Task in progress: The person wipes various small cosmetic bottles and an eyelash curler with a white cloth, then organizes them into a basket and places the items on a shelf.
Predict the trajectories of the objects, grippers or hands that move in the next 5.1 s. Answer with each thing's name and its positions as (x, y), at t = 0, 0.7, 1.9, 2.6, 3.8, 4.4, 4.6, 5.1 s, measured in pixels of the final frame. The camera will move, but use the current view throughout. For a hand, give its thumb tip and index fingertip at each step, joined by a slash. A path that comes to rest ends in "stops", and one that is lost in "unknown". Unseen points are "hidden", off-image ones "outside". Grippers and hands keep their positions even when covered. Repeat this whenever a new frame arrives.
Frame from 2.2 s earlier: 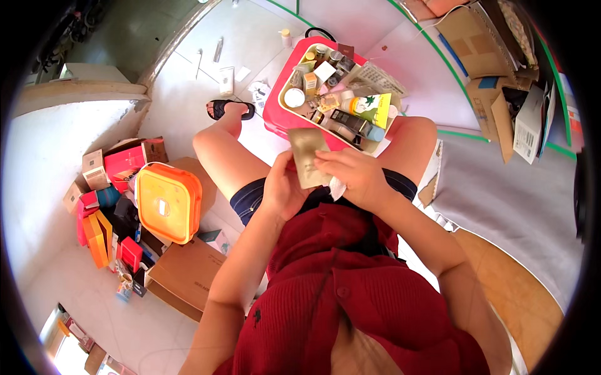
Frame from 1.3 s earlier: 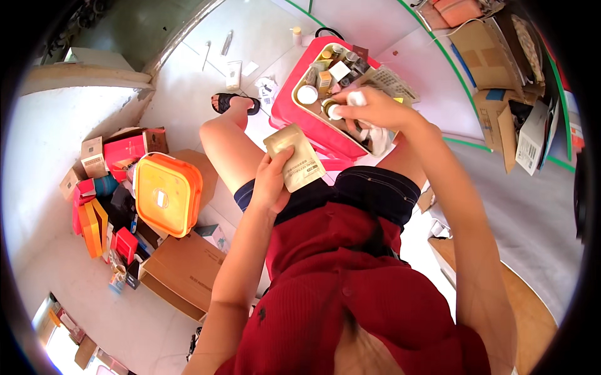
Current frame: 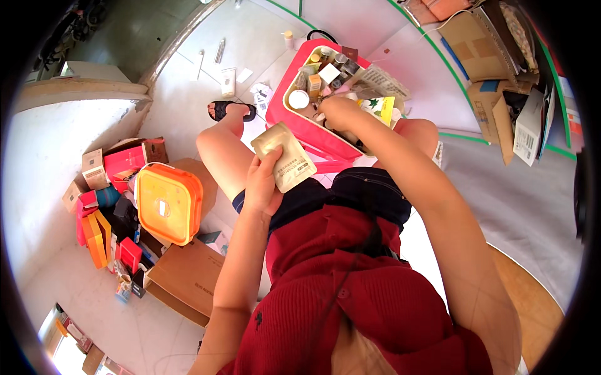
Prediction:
gold foil sachet: (284, 157) hidden (284, 157) (313, 152) hidden hidden hidden hidden
white cloth: (352, 123) (323, 111) (387, 107) (380, 163) (385, 185) (373, 155) (383, 162) (377, 196)
pink-handled eyelash curler: hidden hidden hidden (353, 115) (346, 148) (344, 153) (350, 157) (349, 178)
right hand: (331, 117)/(328, 115) (328, 105)/(325, 98) (341, 96)/(337, 93) (356, 123)/(355, 124) (359, 156)/(360, 147) (382, 139)/(376, 117) (393, 132)/(393, 118) (369, 174)/(371, 162)

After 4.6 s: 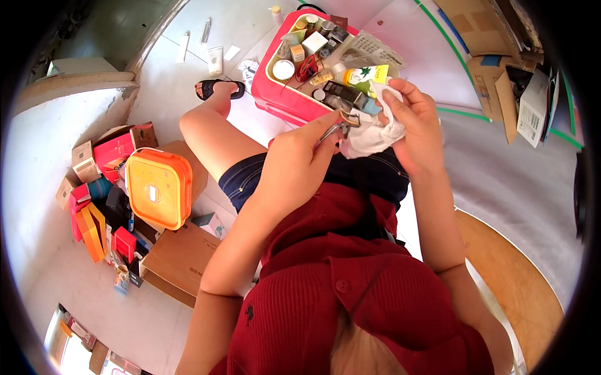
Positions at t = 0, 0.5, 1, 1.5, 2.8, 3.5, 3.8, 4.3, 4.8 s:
white cloth: (374, 131) (368, 169) (373, 179) (353, 167) (371, 173) (341, 149) (348, 176) (350, 182) (370, 165)
pink-handled eyelash curler: (336, 127) (336, 149) (335, 153) (331, 150) (333, 152) (323, 109) (332, 111) (338, 114) (332, 135)
left hand: (331, 134)/(329, 113) (346, 154)/(344, 134) (343, 154)/(341, 143) (339, 150)/(337, 140) (340, 158)/(336, 149) (317, 127)/(314, 106) (326, 127)/(314, 101) (342, 138)/(327, 101) (318, 117)/(334, 108)
right hand: (384, 98)/(383, 83) (358, 145)/(360, 131) (358, 145)/(364, 136) (350, 131)/(354, 125) (364, 130)/(347, 122) (320, 167)/(328, 121) (333, 151)/(325, 136) (340, 166)/(328, 137) (364, 138)/(345, 125)

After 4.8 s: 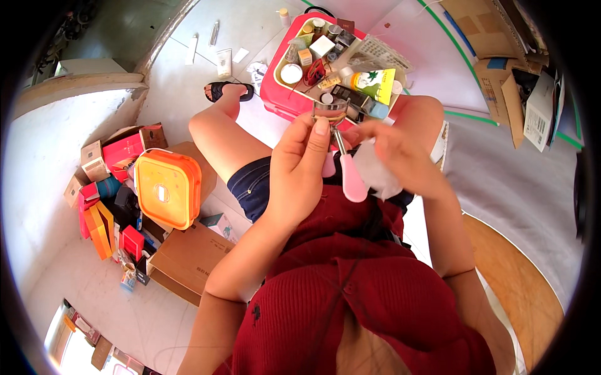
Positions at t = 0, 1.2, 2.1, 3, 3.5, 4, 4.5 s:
white cloth: (376, 171) (369, 131) (393, 139) (406, 184) (383, 139) (383, 157) (376, 169)
pink-handled eyelash curler: (338, 141) (357, 163) (370, 170) (364, 176) (361, 179) (362, 166) (364, 159)
left hand: (324, 122)/(341, 113) (338, 138)/(348, 137) (351, 142)/(364, 147) unknown
right hand: (370, 143)/(352, 130) (355, 131)/(373, 122) (372, 137)/(387, 135) (469, 135)/(394, 113) (388, 124)/(379, 102) (368, 151)/(366, 135) (370, 162)/(359, 147)

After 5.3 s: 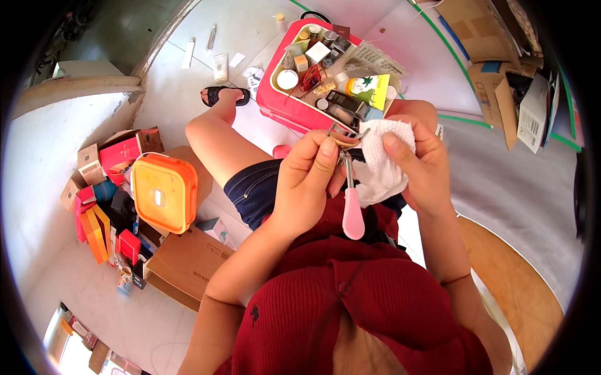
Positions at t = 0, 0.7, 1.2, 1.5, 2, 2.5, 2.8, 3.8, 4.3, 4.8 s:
white cloth: (381, 161) (375, 183) (370, 192) (364, 195) (367, 194) (368, 192) (382, 171) (378, 175) (396, 160) (417, 147)
pink-handled eyelash curler: (348, 169) (359, 180) (355, 183) (360, 186) (354, 182) (354, 181) (352, 151) (351, 166) (356, 151) hidden
left hand: (329, 139)/(351, 142) (341, 157)/(347, 149) (341, 160)/(346, 152) (344, 163)/(349, 153) (340, 162)/(343, 154) (339, 163)/(345, 153) (339, 159)/(342, 142) (339, 172)/(343, 161) (344, 148)/(345, 128) (324, 76)/(332, 65)
right hand: (390, 134)/(382, 121) (368, 151)/(360, 132) (363, 160)/(358, 143) (353, 167)/(351, 147) (358, 164)/(354, 144) (360, 165)/(352, 142) (367, 167)/(361, 119) (364, 169)/(367, 153) (398, 149)/(389, 139) (421, 130)/(413, 120)

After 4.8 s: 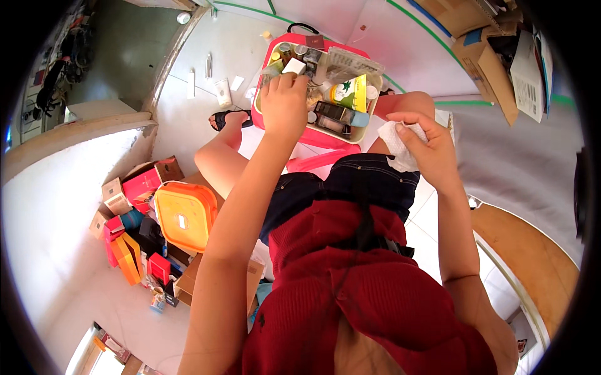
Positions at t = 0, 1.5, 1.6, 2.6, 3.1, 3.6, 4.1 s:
white cloth: (402, 145) hidden hidden (406, 146) (404, 167) (381, 132) (366, 154)
white cosmetic bottle: (371, 93) (368, 93) (367, 91) (360, 147) (357, 156) (355, 165) (352, 184)
left hand: (303, 91)/(308, 78) (337, 125)/(328, 106) (337, 134)/(329, 114) (351, 169)/(341, 137) (350, 178)/(333, 140) (349, 180)/(334, 151) (353, 197)/(340, 169)
right hand: (402, 126)/(392, 117) (367, 97)/(371, 80) (368, 97)/(371, 81) (395, 119)/(383, 106) (396, 148)/(385, 121) (403, 117)/(375, 108) (377, 139)/(342, 133)

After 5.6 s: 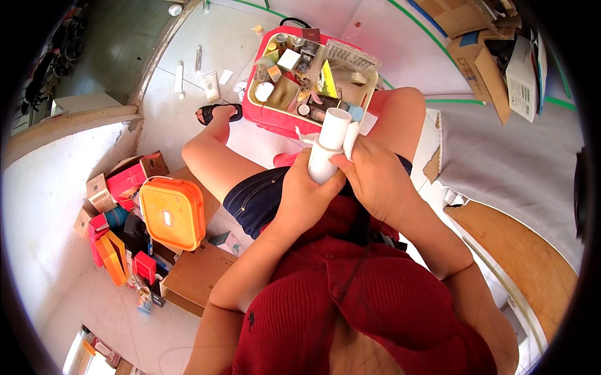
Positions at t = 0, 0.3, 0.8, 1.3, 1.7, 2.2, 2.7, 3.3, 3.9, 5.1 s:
white cloth: (351, 139) (369, 160) (359, 159) (327, 150) (346, 167) (364, 177) (377, 188) (339, 147) (334, 155) (381, 125)
white cosmetic bottle: (328, 146) (317, 146) (318, 151) (332, 157) (336, 169) (334, 180) (334, 171) (354, 182) (359, 181) (385, 89)
left hand: (344, 169)/(326, 153) (306, 147)/(336, 162) (318, 158)/(341, 169) (343, 186)/(315, 157) (336, 198)/(349, 173) (311, 207)/(351, 198) (338, 200)/(342, 175) (347, 218)/(347, 175) (332, 193)/(361, 168) (338, 162)/(319, 127)
right hand: (335, 157)/(344, 143) (369, 127)/(367, 121) (346, 156)/(341, 140) (337, 163)/(334, 152) (357, 175)/(352, 167) (352, 195)/(345, 152) (350, 191)/(357, 164) (382, 185)/(360, 141) (375, 210)/(350, 157) (380, 95)/(388, 77)

